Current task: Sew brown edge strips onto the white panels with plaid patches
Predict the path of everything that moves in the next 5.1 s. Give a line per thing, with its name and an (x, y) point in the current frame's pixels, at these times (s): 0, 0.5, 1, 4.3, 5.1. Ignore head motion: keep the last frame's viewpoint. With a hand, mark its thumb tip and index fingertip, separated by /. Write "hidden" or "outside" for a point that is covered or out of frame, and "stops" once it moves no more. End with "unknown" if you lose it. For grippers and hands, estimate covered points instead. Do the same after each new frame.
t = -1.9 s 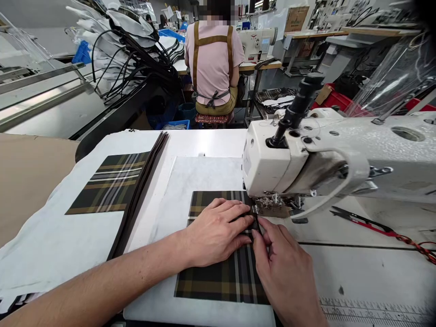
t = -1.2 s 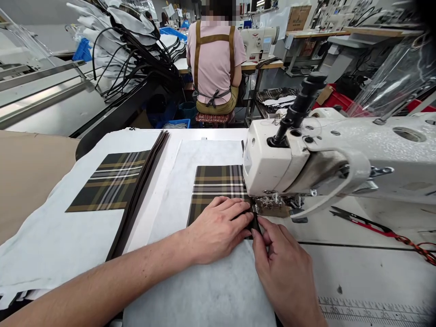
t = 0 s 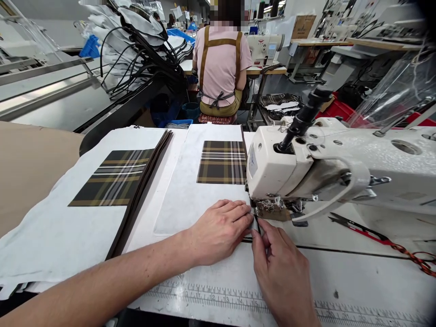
white panel with plaid patch and brown edge: (215, 169) (211, 160) (211, 158) hidden hidden
white panel with plaid patch and brown edge: (104, 183) (104, 183) (104, 183) (199, 291) (210, 293)
left hand: (250, 230)/(254, 218) (248, 232)/(256, 222) (194, 178)/(180, 162) (246, 234)/(249, 215) (251, 236)/(253, 220)
right hand: (257, 233)/(258, 221) (257, 233)/(258, 222) (240, 235)/(249, 224) (247, 260)/(247, 240) (261, 235)/(258, 227)

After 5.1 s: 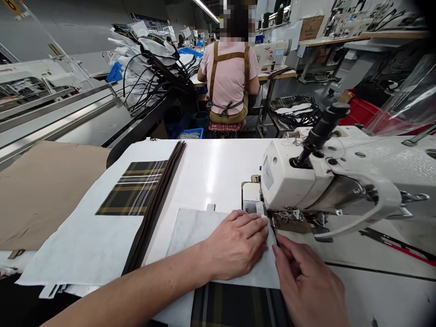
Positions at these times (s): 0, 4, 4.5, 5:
white panel with plaid patch and brown edge: (228, 307) (229, 307) (230, 301) (229, 290)
left hand: (269, 248)/(270, 231) (166, 283)/(171, 275) unknown

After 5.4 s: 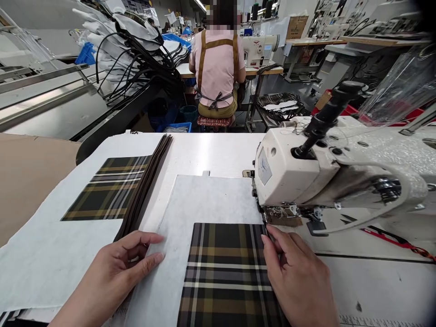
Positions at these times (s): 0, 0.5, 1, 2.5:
white panel with plaid patch and brown edge: (219, 278) (221, 273) (221, 260) (219, 197)
left hand: (163, 253)/(159, 240) (220, 257)/(229, 237) (261, 252)/(263, 229) (263, 246)/(265, 228)

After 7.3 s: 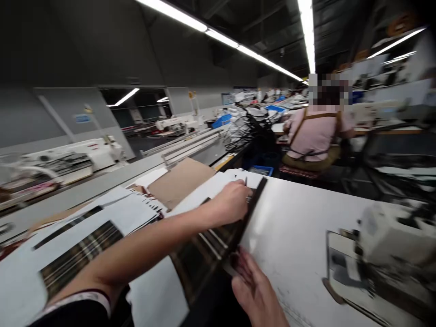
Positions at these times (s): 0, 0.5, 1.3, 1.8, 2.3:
white panel with plaid patch and brown edge: (201, 254) (293, 315) outside (315, 319) (313, 318)
left hand: (239, 199)/(247, 202) (345, 283)/(341, 275) (366, 300)/(373, 290) (365, 293)/(369, 285) (363, 288)/(369, 280)

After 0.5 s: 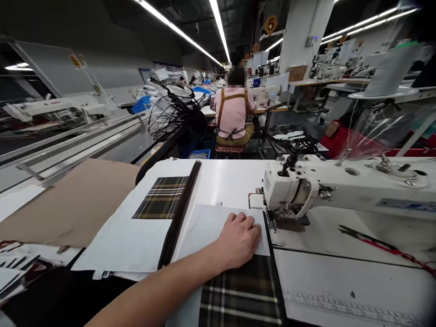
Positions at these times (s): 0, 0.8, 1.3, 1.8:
white panel with plaid patch and brown edge: (230, 291) (244, 293) (245, 284) (244, 283)
left hand: (261, 236)/(259, 231) (273, 242)/(275, 231) (271, 238)/(273, 228) (270, 234)/(273, 225)

